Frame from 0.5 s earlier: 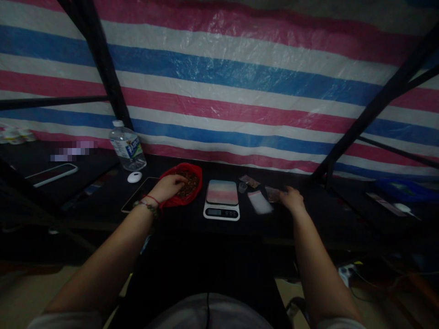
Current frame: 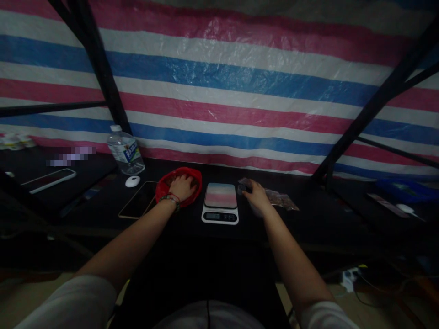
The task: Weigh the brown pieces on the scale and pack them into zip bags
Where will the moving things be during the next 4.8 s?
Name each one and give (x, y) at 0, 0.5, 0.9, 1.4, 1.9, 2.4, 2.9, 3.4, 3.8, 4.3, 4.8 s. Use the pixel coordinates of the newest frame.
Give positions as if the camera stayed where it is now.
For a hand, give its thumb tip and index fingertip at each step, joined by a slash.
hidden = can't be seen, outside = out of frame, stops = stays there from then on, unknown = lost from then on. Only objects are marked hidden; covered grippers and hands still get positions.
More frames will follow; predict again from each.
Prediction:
small clear cup: (243, 186) (241, 186) (213, 184) (196, 186) (181, 188) (187, 183) (191, 182) (192, 183) (201, 180) (228, 188) (225, 189)
left hand: (197, 186)/(193, 181) (197, 185)/(192, 182) (192, 180)/(190, 181) (175, 195)/(172, 180) (177, 195)/(176, 184) (173, 187)/(170, 181) (186, 198)/(187, 198) (186, 199)/(177, 206) (177, 188)/(176, 194) (187, 192)/(187, 186) (185, 194)/(189, 189)
right hand: (244, 192)/(247, 180) (240, 188)/(241, 182) (212, 188)/(213, 179) (195, 183)/(192, 185) (183, 197)/(179, 192) (185, 190)/(184, 183) (188, 190)/(186, 182) (189, 191)/(187, 183) (199, 185)/(199, 177) (228, 188)/(232, 178) (238, 185)/(238, 181)

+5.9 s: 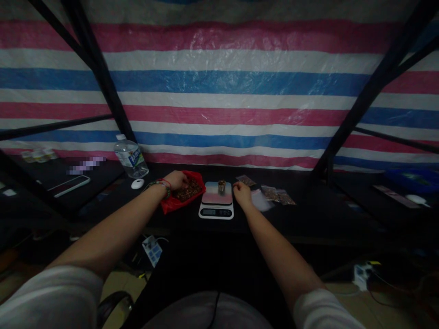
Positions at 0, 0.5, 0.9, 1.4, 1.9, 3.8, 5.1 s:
left hand: (187, 187)/(189, 186) (218, 199)/(219, 198) (219, 197)/(222, 193) (196, 186)/(194, 189) (192, 192)/(193, 191) (185, 194)/(188, 191) (216, 195)/(219, 197)

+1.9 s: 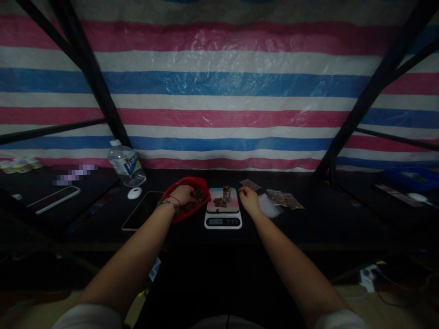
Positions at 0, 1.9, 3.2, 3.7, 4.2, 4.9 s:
left hand: (195, 200)/(196, 198) (188, 201)/(190, 198) (223, 202)/(224, 204) (222, 197)/(221, 194) (220, 207)/(220, 201) (185, 200)/(184, 198)

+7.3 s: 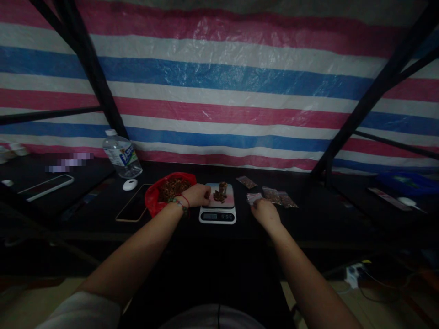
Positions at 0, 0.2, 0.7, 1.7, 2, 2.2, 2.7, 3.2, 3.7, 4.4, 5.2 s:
clear zip bag: hidden hidden (255, 200) (256, 202) (242, 197) (217, 209) (217, 205) (214, 217) (216, 215) (213, 213) (207, 204)
left hand: (208, 202)/(210, 198) (208, 200)/(210, 197) (193, 190)/(194, 189) (189, 197)/(190, 197) (205, 205)/(208, 197) (212, 213)/(216, 207) (212, 209)/(211, 212) (216, 213)/(215, 218) (214, 216)/(214, 221) (214, 220)/(214, 224) (213, 215)/(212, 197)
right hand: (253, 206)/(256, 207) (253, 206)/(256, 207) (253, 206)/(256, 207) (261, 198)/(260, 200) (248, 193)/(244, 196) (221, 206)/(217, 209) (226, 203)/(223, 197) (214, 216)/(209, 212) (220, 216)/(218, 219) (221, 219)/(212, 218) (223, 198)/(219, 195)

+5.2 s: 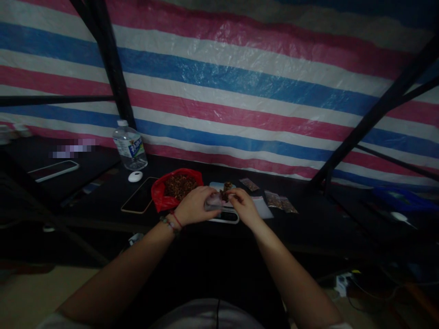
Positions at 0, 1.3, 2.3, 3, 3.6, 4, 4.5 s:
small clear cup: (228, 189) (228, 202) (246, 193) hidden hidden hidden hidden
clear zip bag: (214, 202) (213, 204) (199, 191) (206, 198) (205, 198) stops
left hand: (220, 212)/(220, 196) (220, 212)/(219, 197) (206, 194)/(203, 182) (212, 204)/(208, 190) (211, 203)/(209, 193) (211, 200)/(209, 192) (212, 199)/(206, 188)
right hand: (230, 197)/(226, 194) (224, 208)/(220, 196) (242, 198)/(244, 189) (221, 197)/(222, 188) (221, 196)/(217, 192) stops

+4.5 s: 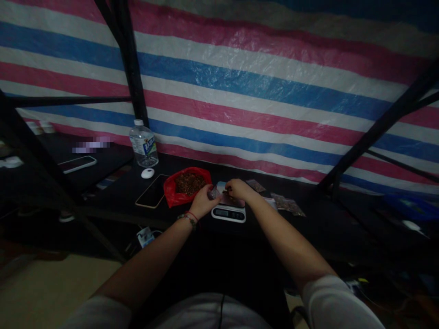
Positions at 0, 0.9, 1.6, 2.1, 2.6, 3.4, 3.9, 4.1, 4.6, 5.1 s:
handful of brown pieces: (228, 189) (230, 185) (215, 189) hidden hidden hidden hidden hidden hidden hidden
right hand: (230, 192)/(226, 191) (229, 189)/(225, 188) (213, 193)/(213, 191) (230, 209)/(227, 210) (227, 198)/(225, 197) (224, 191)/(221, 192) (233, 198)/(227, 197) (232, 196)/(227, 196) (228, 189)/(221, 187) (216, 194)/(209, 190)

